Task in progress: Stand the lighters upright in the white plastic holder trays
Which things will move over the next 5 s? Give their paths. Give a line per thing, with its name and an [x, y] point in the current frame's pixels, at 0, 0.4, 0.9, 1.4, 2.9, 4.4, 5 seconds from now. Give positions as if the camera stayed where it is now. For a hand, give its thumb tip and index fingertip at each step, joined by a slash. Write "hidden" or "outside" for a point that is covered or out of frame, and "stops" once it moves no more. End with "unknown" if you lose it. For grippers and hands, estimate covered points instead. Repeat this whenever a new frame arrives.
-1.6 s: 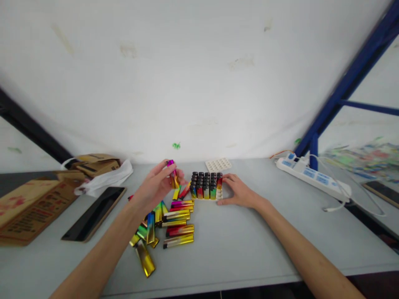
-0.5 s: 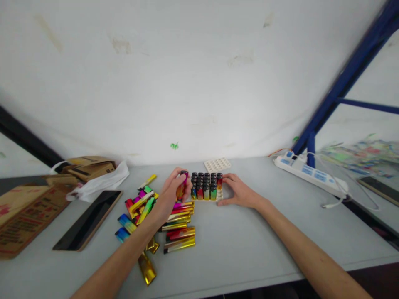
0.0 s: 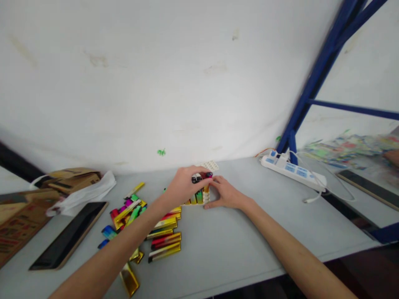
magenta and gold lighter: [206, 180] [205, 189] [206, 190] [206, 190] [206, 190] hidden hidden
magenta and gold lighter: [175, 210] [173, 211] [170, 212] [168, 213] [154, 195] [205, 193] [206, 194]
left hand: [212, 180]/[214, 176] [209, 189]/[210, 186] [208, 190]/[213, 180] [166, 216]/[168, 210] [158, 186]/[157, 200] [208, 195]/[212, 192] [168, 197]/[166, 188]

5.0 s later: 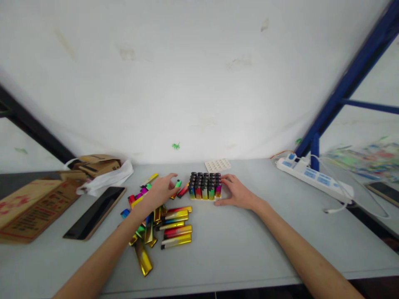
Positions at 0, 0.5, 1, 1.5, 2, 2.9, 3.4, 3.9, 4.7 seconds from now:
green and gold lighter: [176, 188] [173, 181] [170, 187] [196, 182] [212, 191] [219, 194] [219, 194] [219, 194] [236, 193]
silver and gold lighter: [176, 215] [176, 215] [176, 215] [176, 215] [176, 215] [176, 215] [176, 212] [169, 167] [168, 183]
white holder tray full of lighters: [205, 190] [205, 190] [205, 190] [205, 190] [205, 190] [205, 190] [205, 190] [205, 190] [224, 190]
left hand: [181, 188]/[179, 179] [176, 174]/[181, 179] [173, 181]/[171, 192] [199, 183]/[200, 183] [222, 194]/[222, 191] [200, 182]/[203, 176] [175, 217]/[177, 214] [170, 165]/[172, 166] [175, 176]/[179, 183]
right hand: [216, 206]/[215, 183] [217, 205]/[216, 183] [218, 205]/[217, 181] [216, 206]/[215, 183] [216, 206]/[216, 184] [217, 207]/[216, 183] [217, 206]/[216, 183] [217, 206]/[216, 183] [233, 203]/[231, 183]

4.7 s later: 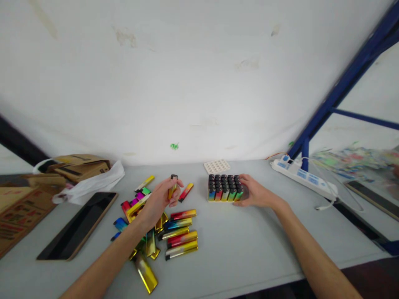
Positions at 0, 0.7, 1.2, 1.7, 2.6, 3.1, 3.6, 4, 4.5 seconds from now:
green and gold lighter: [239, 195] [246, 185] [229, 176] stops
silver and gold lighter: [172, 188] [209, 163] [198, 197] [180, 189] [176, 195] [184, 191] [199, 189] stops
red and gold lighter: [186, 192] [186, 192] [186, 192] [186, 192] [186, 192] [186, 192] [186, 192] [186, 192] [180, 183]
white holder tray full of lighters: [225, 192] [233, 183] [218, 174] stops
white plastic holder tray: [217, 166] [216, 164] [215, 204] [220, 203] [212, 202] stops
left hand: [179, 180]/[182, 187] [212, 172]/[208, 167] [204, 214]/[203, 195] [183, 181]/[184, 194] [180, 189]/[179, 201] [187, 184]/[189, 187] [197, 188]/[198, 185] [191, 187]/[192, 178] [185, 185]/[184, 179]
right hand: [235, 205]/[231, 185] [242, 196]/[240, 178] [227, 186]/[227, 171] [230, 217]/[225, 192] [220, 222]/[212, 195] [219, 219]/[212, 189] [225, 219]/[220, 192] stops

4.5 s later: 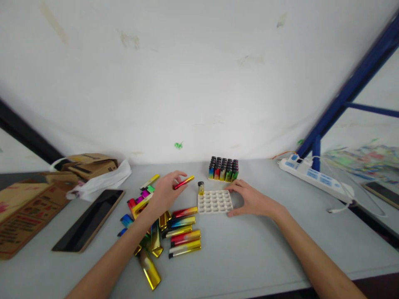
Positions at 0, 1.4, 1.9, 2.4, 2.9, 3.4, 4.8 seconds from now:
red and gold lighter: [183, 182] [182, 191] [202, 191] stops
red and gold lighter: [185, 212] [185, 212] [185, 212] [185, 212] [185, 212] [184, 198] [182, 187]
left hand: [189, 184]/[188, 178] [187, 180]/[189, 188] [199, 193]/[201, 188] [202, 191]/[204, 188] [192, 201]/[190, 195] [185, 199]/[184, 198] [187, 181]/[189, 186]

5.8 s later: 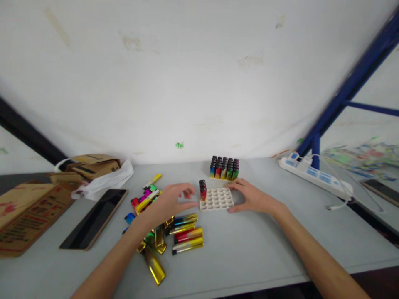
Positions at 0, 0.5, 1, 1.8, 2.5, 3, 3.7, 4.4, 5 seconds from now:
blue and gold lighter: [185, 219] [188, 207] [189, 195] [181, 191] [197, 192] [203, 199] stops
silver and gold lighter: [181, 228] [181, 228] [181, 228] [181, 228] [181, 228] [181, 228] [185, 227] [192, 193] [179, 186]
left hand: [199, 206]/[195, 197] [190, 209]/[191, 209] [192, 182]/[191, 190] [184, 180]/[182, 187] [198, 188]/[199, 188] [202, 197]/[204, 192] [185, 233]/[184, 227] [194, 189]/[196, 190] [184, 176]/[183, 190]

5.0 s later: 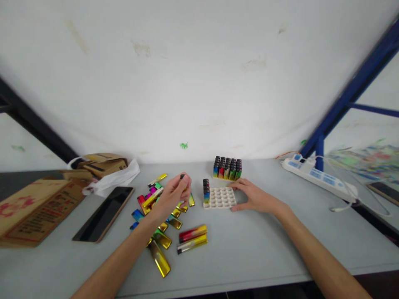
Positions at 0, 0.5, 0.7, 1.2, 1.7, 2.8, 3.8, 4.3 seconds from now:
silver and gold lighter: [184, 184] [182, 187] [183, 186] [200, 196] [207, 201] stops
blue and gold lighter: [191, 199] [191, 199] [191, 199] [191, 199] [191, 199] [187, 181] [178, 184] [184, 182]
left hand: [189, 174]/[188, 188] [188, 179]/[184, 193] [187, 176]/[187, 189] [201, 192]/[202, 192] [207, 201]/[208, 196] [191, 183]/[194, 176] [182, 175]/[179, 191] [187, 175]/[189, 181]

